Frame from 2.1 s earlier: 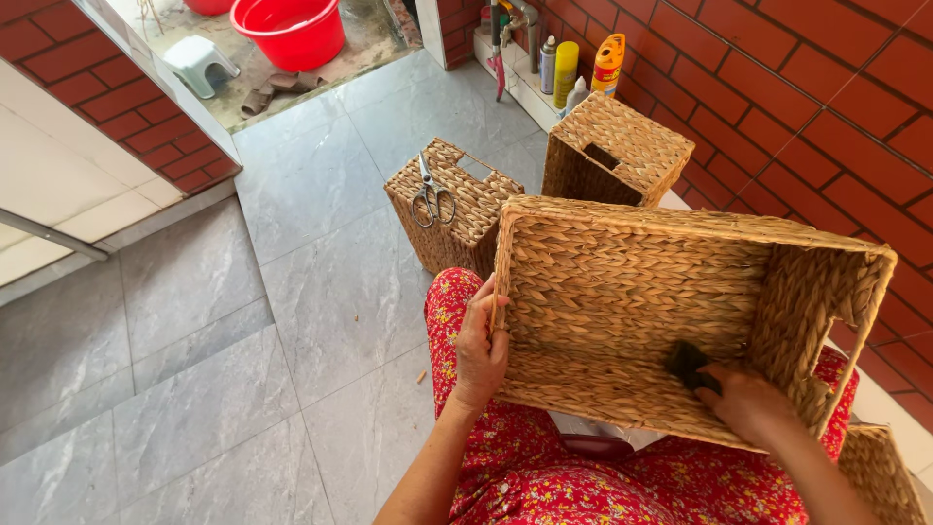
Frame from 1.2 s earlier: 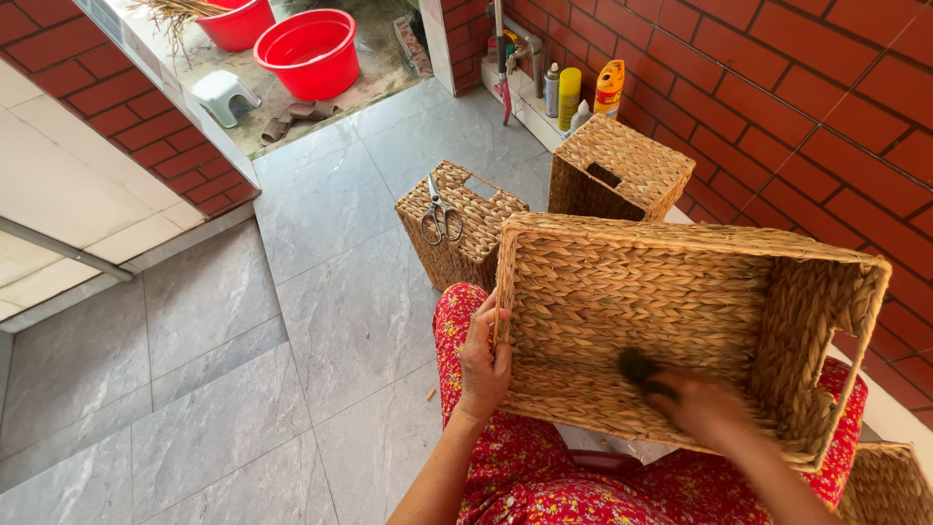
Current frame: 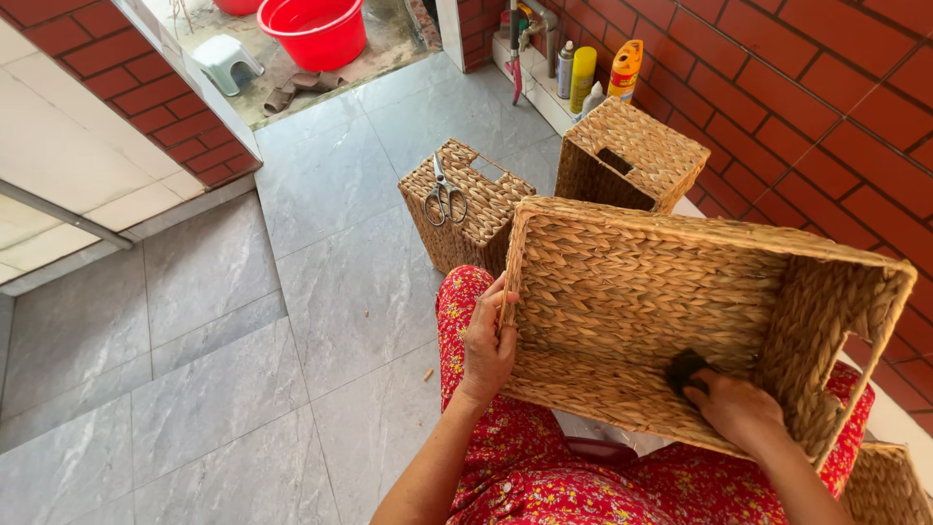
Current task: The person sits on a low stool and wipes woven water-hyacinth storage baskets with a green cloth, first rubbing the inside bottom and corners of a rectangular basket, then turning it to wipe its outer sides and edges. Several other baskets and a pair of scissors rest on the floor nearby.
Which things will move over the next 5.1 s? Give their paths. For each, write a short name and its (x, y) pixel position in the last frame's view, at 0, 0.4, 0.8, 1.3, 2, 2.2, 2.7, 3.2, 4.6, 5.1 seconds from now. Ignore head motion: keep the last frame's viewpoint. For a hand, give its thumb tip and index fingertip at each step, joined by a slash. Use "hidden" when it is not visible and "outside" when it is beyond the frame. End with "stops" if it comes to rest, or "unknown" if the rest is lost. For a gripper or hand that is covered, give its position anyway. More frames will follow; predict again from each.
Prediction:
large rectangular woven basket: (690, 327) (667, 313) (666, 300) (654, 281) (700, 236) (715, 255) (682, 269) (697, 268) (723, 267) (722, 264)
dark green cloth: (687, 373) (518, 345) (650, 346) (657, 345) (662, 352) (642, 334) (636, 345) (583, 338) (663, 342) (633, 342)
left hand: (503, 325)/(511, 295) (488, 303)/(494, 279) (492, 297)/(497, 274) (484, 284)/(491, 257) (655, 158)/(715, 138) (681, 171)/(735, 157) (588, 269)/(541, 215) (561, 327)/(546, 270) (583, 334)/(566, 280) (585, 332)/(567, 279)
right hand: (686, 390)/(697, 379) (521, 361)/(521, 350) (658, 366)/(663, 352) (668, 357)/(676, 345) (686, 353)/(680, 338) (631, 353)/(639, 328) (622, 373)/(625, 344) (565, 370)/(565, 346) (646, 364)/(657, 347) (644, 372)/(642, 348)

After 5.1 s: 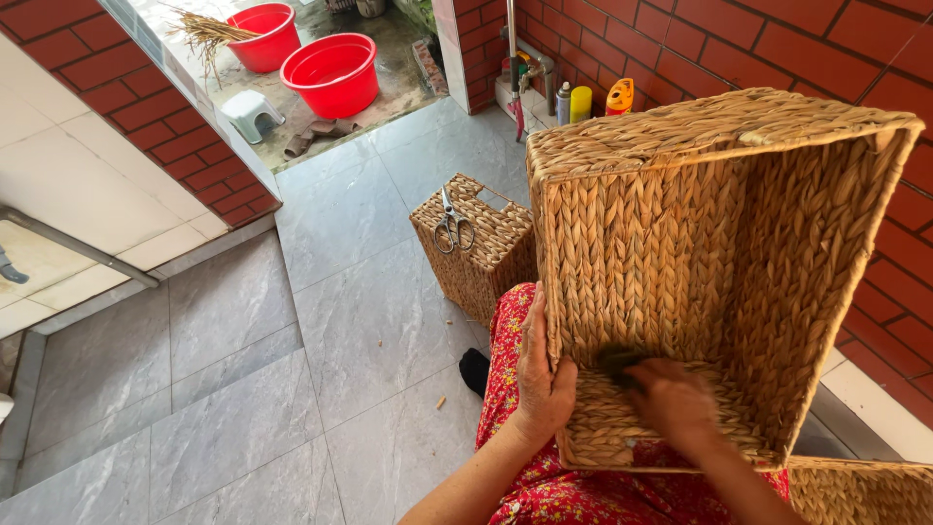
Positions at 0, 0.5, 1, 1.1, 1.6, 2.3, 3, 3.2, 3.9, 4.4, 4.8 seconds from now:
large rectangular woven basket: (703, 274) (708, 275) (700, 269) (702, 271) (699, 271) (691, 274) (684, 270) (680, 272) (676, 272) (666, 267) (673, 263)
dark green cloth: (622, 366) (598, 366) (673, 357) (666, 359) (587, 362) (580, 358) (645, 357) (574, 361) (634, 361) (616, 357) (601, 352)
left hand: (561, 355)/(536, 296) (560, 353)/(539, 292) (557, 348)/(535, 287) (558, 349)/(539, 289) (558, 348)/(537, 287) (554, 351)/(535, 289) (553, 339)/(531, 285) (545, 341)/(526, 284) (547, 349)/(529, 291) (539, 339)/(517, 284) (542, 334)/(523, 277)
right hand: (636, 399)/(633, 372) (593, 393)/(600, 375) (665, 383)/(674, 363) (665, 384)/(675, 366) (574, 406)/(575, 381) (565, 398)/(565, 373) (630, 385)/(641, 370) (562, 399)/(569, 386) (606, 393)/(615, 377) (618, 387)/(623, 364) (586, 378)/(595, 367)

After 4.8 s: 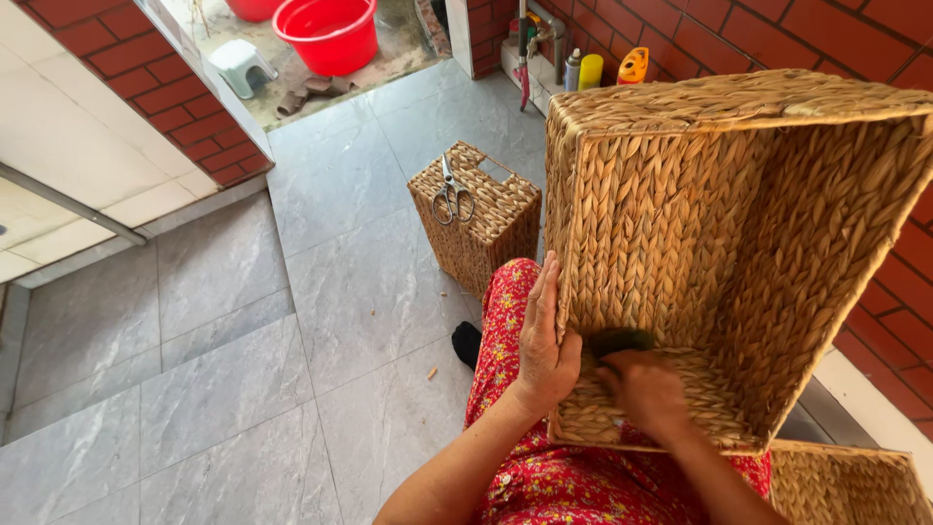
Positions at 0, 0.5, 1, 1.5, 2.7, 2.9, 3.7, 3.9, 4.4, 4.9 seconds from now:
large rectangular woven basket: (722, 257) (702, 243) (703, 235) (695, 241) (706, 246) (674, 284) (627, 284) (621, 268) (637, 297) (604, 289)
dark green cloth: (617, 344) (658, 335) (574, 328) (647, 332) (593, 339) (595, 353) (587, 322) (585, 313) (503, 326) (651, 330)
left hand: (564, 328)/(548, 264) (557, 315)/(536, 255) (555, 304)/(537, 242) (548, 312)/(531, 248) (539, 307)/(535, 256) (544, 287)/(581, 234) (533, 239)/(591, 220) (509, 207)/(540, 171) (468, 257)/(461, 202) (446, 249)/(439, 194)
right hand: (600, 371)/(609, 360) (649, 361)/(661, 339) (556, 367)/(560, 352) (633, 360)/(645, 348) (606, 334)/(605, 322) (615, 338)/(606, 332) (553, 343)/(567, 327) (553, 336)/(566, 324) (493, 353)/(489, 347) (656, 344)/(663, 336)

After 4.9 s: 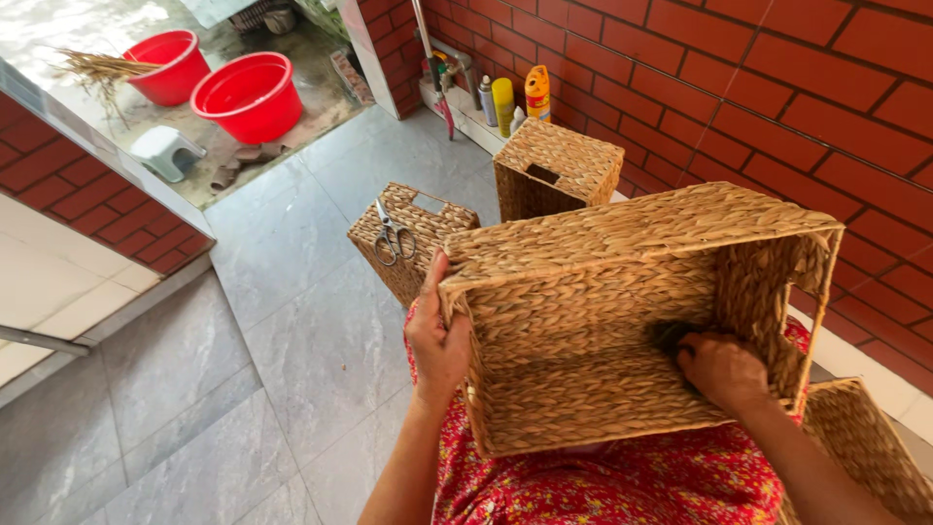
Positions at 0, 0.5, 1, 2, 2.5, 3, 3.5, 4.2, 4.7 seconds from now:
large rectangular woven basket: (641, 318) (612, 315) (613, 301) (602, 296) (598, 298) (606, 299) (605, 295) stops
dark green cloth: (669, 338) (481, 375) (653, 332) (632, 336) (505, 373) (626, 334) (509, 360) (491, 354) (660, 321)
left hand: (457, 310)/(439, 253) (431, 313)/(410, 260) (442, 304)/(423, 247) (436, 299)/(414, 245) (446, 331)/(409, 277) (448, 338)/(417, 284) (445, 338)/(416, 285) (451, 343)/(423, 281) (454, 337)/(426, 281)
right hand: (679, 352)/(682, 341) (482, 416)/(479, 399) (648, 349)/(655, 344) (624, 356)/(630, 348) (519, 400)/(515, 381) (617, 355)/(622, 343) (525, 382)/(519, 369) (488, 383)/(487, 369) (649, 337)/(661, 317)

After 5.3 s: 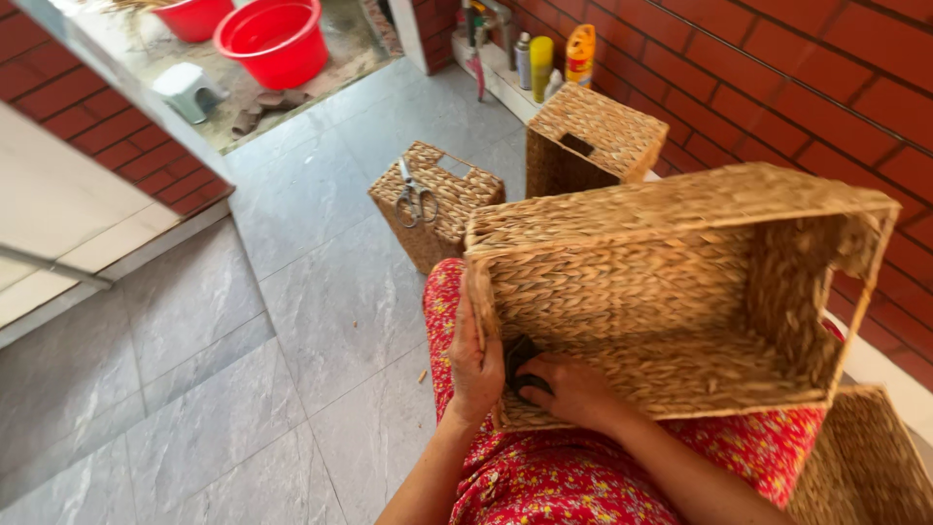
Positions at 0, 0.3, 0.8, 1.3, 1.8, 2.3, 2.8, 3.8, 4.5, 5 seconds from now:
large rectangular woven basket: (671, 298) (642, 290) (642, 294) (668, 301) (671, 296) stops
dark green cloth: (522, 365) (660, 328) (517, 338) (672, 348) (512, 350) (701, 342) (518, 352) (522, 346) (529, 351) (664, 350)
left hand: (487, 330)/(462, 277) (483, 331)/(457, 278) (479, 317)/(457, 258) (489, 326)/(469, 267) (486, 319)/(469, 264) (492, 318)/(475, 262) (486, 316)/(468, 259) (491, 310)/(470, 256) (488, 314)/(472, 258) (492, 326)/(475, 273)
right hand: (524, 394)/(524, 378) (668, 355)/(673, 341) (512, 366)/(512, 353) (675, 362)/(678, 345) (517, 382)/(515, 369) (701, 358)/(704, 340) (520, 385)/(513, 367) (531, 374)/(526, 358) (531, 373)/(530, 355) (669, 349)/(674, 337)

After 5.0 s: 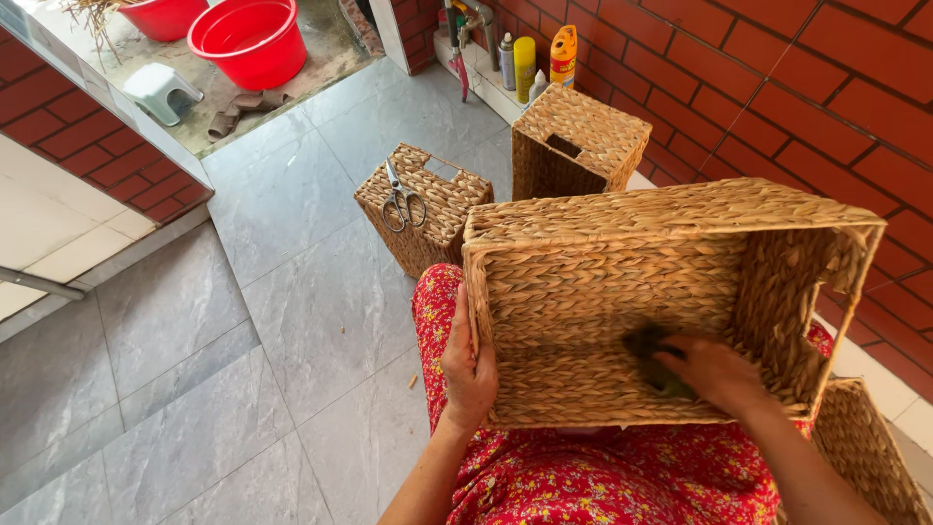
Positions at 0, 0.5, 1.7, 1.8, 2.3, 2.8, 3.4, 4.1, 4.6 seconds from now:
large rectangular woven basket: (665, 305) (652, 273) (644, 263) (633, 262) (676, 262) (680, 266) (684, 260) (687, 263) (670, 263)
dark green cloth: (655, 357) (669, 363) (560, 361) (549, 361) (606, 356) (555, 368) (568, 375) (599, 366) (566, 369)
left hand: (481, 341)/(461, 287) (477, 311)/(491, 249) (520, 334)/(463, 288) (512, 334)/(476, 287) (527, 341)/(492, 279) (524, 333)/(492, 266) (529, 334)/(499, 268) (534, 331)/(501, 268) (523, 328)/(488, 265)
right hand: (659, 356)/(664, 343) (674, 342)/(678, 328) (547, 368)/(552, 357) (530, 368)/(538, 357) (621, 350)/(633, 334) (551, 372)/(546, 344) (551, 367)/(552, 350) (611, 365)/(615, 344) (577, 373)/(574, 350)

